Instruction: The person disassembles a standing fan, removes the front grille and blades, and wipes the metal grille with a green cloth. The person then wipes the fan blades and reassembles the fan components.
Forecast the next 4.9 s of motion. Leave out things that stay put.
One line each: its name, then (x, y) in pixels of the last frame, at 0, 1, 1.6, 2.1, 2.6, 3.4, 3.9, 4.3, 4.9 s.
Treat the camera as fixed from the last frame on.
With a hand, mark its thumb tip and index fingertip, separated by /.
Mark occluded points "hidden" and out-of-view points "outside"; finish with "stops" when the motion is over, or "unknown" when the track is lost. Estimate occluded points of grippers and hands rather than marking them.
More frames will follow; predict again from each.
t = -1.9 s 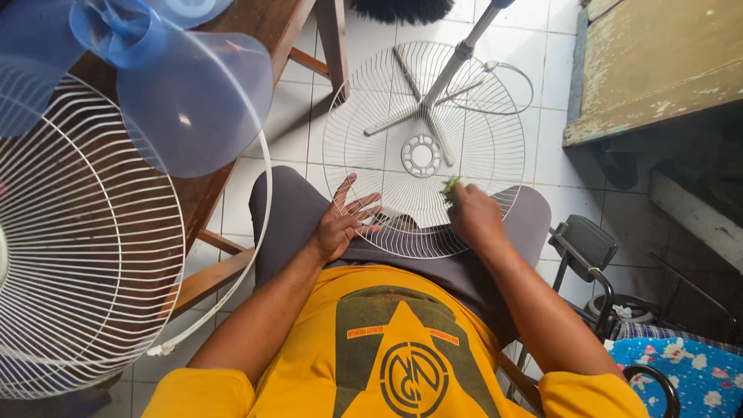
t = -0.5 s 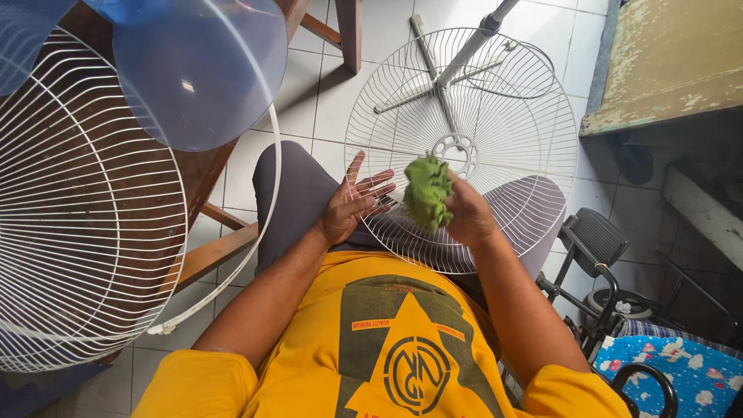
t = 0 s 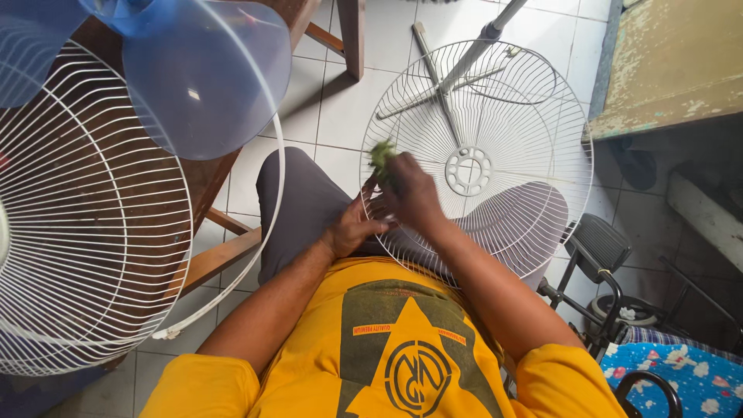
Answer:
white wire rear fan grille: (472, 166) (464, 146) (455, 142) (469, 150) (459, 159) (479, 155) (466, 156) (464, 160) (473, 153)
green cleaning cloth: (382, 158) (376, 169) (490, 224) (522, 52) (502, 217) (493, 85) (423, 232) (535, 174) (406, 184)
left hand: (383, 228)/(384, 178) (393, 238)/(385, 170) (377, 229)/(371, 164) (379, 237)/(378, 165) (378, 234)/(375, 167) (389, 242)/(386, 168) (382, 238)/(378, 168) (381, 241)/(377, 170) (385, 236)/(382, 165)
right hand: (383, 180)/(386, 164) (383, 189)/(381, 169) (500, 237)/(487, 225) (514, 70)/(518, 57) (520, 227)/(498, 217) (486, 98)/(494, 81) (426, 253)/(419, 228) (531, 168)/(537, 160) (401, 188)/(406, 183)

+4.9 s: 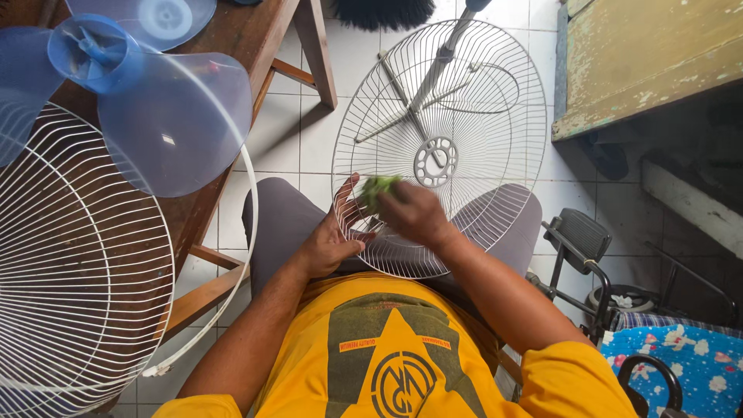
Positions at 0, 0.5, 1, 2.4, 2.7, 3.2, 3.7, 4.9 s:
white wire rear fan grille: (438, 156) (431, 157) (383, 180) (386, 160) (390, 163) (402, 165) (407, 167) (419, 177)
green cleaning cloth: (378, 192) (396, 165) (395, 233) (520, 184) (517, 170) (487, 170) (491, 171) (503, 126)
left hand: (363, 244)/(353, 176) (366, 245)/(354, 181) (321, 207)/(313, 191) (294, 186)/(299, 181) (300, 187)/(305, 182) (310, 190)/(316, 183) (313, 191)/(321, 182) (318, 188)/(340, 177)
right hand: (374, 196)/(378, 191) (391, 175)/(395, 169) (395, 268)/(395, 232) (520, 167)/(518, 166) (515, 155)/(516, 151) (480, 158)/(483, 156) (485, 157)/(487, 155) (494, 131)/(503, 123)

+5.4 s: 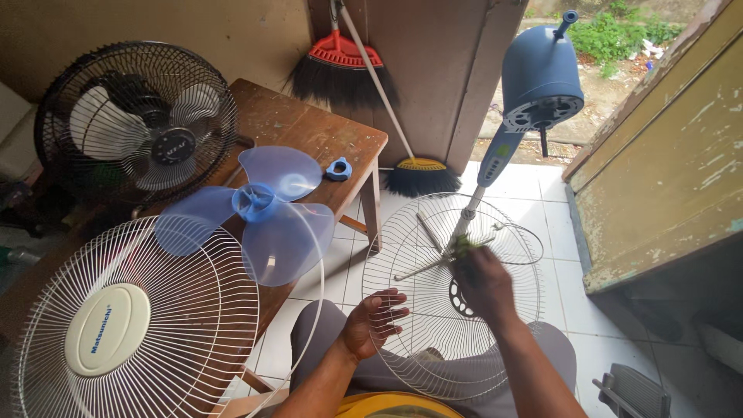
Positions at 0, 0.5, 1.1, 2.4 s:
white wire rear fan grille: (457, 296) (428, 280) (151, 360) (114, 363)
green cleaning cloth: (462, 252) (436, 308) (306, 253) (151, 314)
left hand: (378, 299)/(395, 291) (371, 311)/(389, 297) outside (6, 385)/outside
right hand: (453, 268)/(459, 254) (434, 321)/(434, 301) (313, 263)/(304, 221) (218, 321)/(203, 263)

